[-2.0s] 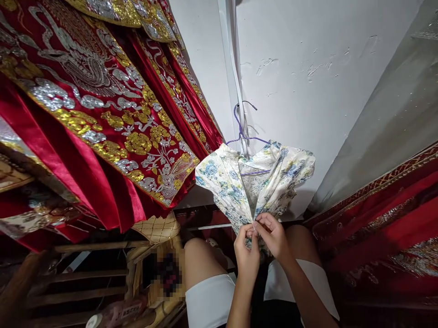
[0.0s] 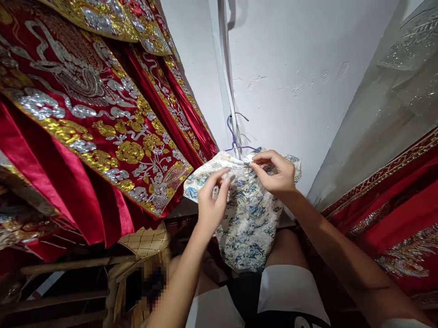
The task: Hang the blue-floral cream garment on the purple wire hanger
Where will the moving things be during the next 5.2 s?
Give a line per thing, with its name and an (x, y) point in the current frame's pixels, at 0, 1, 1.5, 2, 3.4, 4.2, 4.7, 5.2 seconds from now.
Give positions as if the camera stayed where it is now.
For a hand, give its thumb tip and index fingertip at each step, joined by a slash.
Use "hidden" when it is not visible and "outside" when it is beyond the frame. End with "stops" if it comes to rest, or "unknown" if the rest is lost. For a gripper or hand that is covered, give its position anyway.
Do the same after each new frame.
blue-floral cream garment: (246, 208) (240, 188) (242, 210) (260, 216) (245, 217) (243, 219) (255, 200) (240, 211)
purple wire hanger: (235, 149) (235, 149) (235, 149) (235, 149) (249, 157) (250, 157) (235, 149) (232, 148)
left hand: (229, 181)/(231, 174) (183, 158)/(188, 164) unknown
right hand: (252, 165)/(252, 161) (249, 195)/(263, 201) (262, 227)/(268, 227) (284, 215)/(263, 222) (263, 183)/(265, 188) (271, 188)/(266, 172) (284, 158)/(288, 169) unknown

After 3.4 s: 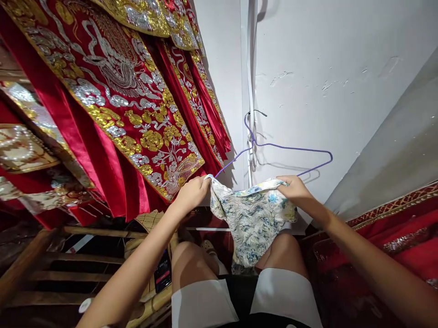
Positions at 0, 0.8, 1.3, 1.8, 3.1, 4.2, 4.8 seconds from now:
blue-floral cream garment: (252, 217) (250, 219) (265, 201) (248, 210) (242, 199) (246, 198) (246, 193)
purple wire hanger: (264, 157) (264, 157) (250, 148) (246, 146) (264, 146) (254, 151) (254, 151)
left hand: (210, 178)/(211, 186) (233, 159)/(227, 172) (212, 154)/(211, 163) (214, 157)/(208, 169) (200, 188)/(222, 189) (245, 241)/(239, 226) (258, 246)/(259, 242)
right hand: (275, 185)/(277, 191) (283, 191)/(280, 174) (302, 162)/(305, 174) unknown

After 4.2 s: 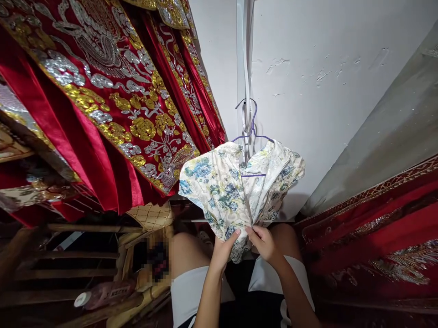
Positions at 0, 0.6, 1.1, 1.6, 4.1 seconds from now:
blue-floral cream garment: (241, 190) (241, 184) (248, 183) (252, 187) (269, 251)
left hand: (240, 229)/(233, 216) (252, 234)/(253, 230) (251, 230)/(254, 234) (246, 163)/(256, 158) (246, 250)/(236, 250)
right hand: (246, 228)/(252, 242) (250, 228)/(251, 243) (254, 149)/(255, 160) (249, 161)/(251, 175) (266, 232)/(258, 234)

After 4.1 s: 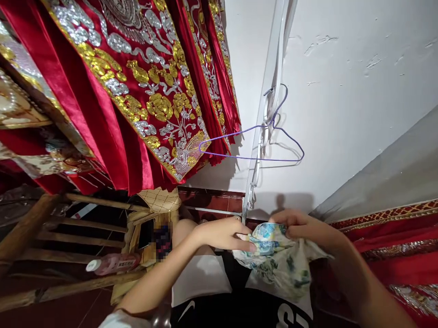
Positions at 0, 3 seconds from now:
blue-floral cream garment: (281, 255) (268, 182)
purple wire hanger: (264, 141) (277, 129)
left hand: (254, 249)/(242, 246) (209, 151)/(225, 150)
right hand: (280, 235)/(269, 235) (339, 161)/(304, 159)

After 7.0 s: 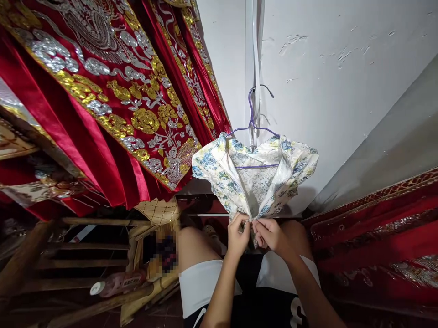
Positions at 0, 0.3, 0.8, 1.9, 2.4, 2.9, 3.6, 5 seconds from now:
blue-floral cream garment: (253, 178) (251, 179) (254, 185) (256, 201) (283, 213) (272, 242) (244, 202) (264, 182)
purple wire hanger: (253, 137) (253, 137) (253, 137) (253, 137) (253, 137) (253, 137) (253, 137) (263, 131)
left hand: (251, 222)/(252, 225) (256, 222)/(258, 229) (246, 184)/(247, 174) (224, 199)/(229, 204) (286, 234)/(295, 232) (250, 247)/(240, 248) (205, 200)/(198, 204) unknown
right hand: (251, 221)/(257, 233) (262, 159)/(265, 169) (262, 159)/(264, 171) (254, 239)/(260, 253) (310, 200)/(286, 195) (274, 218)/(268, 218) (271, 170)/(263, 162) (303, 149)/(307, 137)

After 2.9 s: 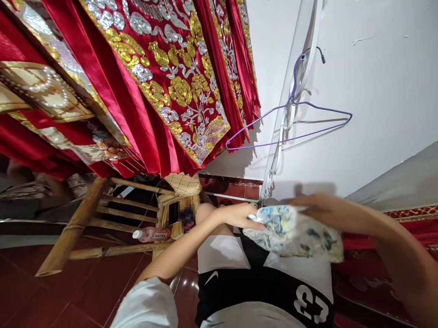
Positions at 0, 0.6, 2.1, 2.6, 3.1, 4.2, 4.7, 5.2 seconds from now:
blue-floral cream garment: (293, 232) (266, 188) (289, 172) (286, 168) (281, 163) hidden (273, 180) (272, 176)
purple wire hanger: (291, 118) (291, 118) (303, 113) (300, 111) (294, 108) hidden hidden (310, 113)
left hand: (268, 232)/(256, 230) (227, 181)/(219, 183) unknown
right hand: (300, 209)/(292, 208) (302, 160)/(292, 150) (350, 138)/(359, 125) unknown

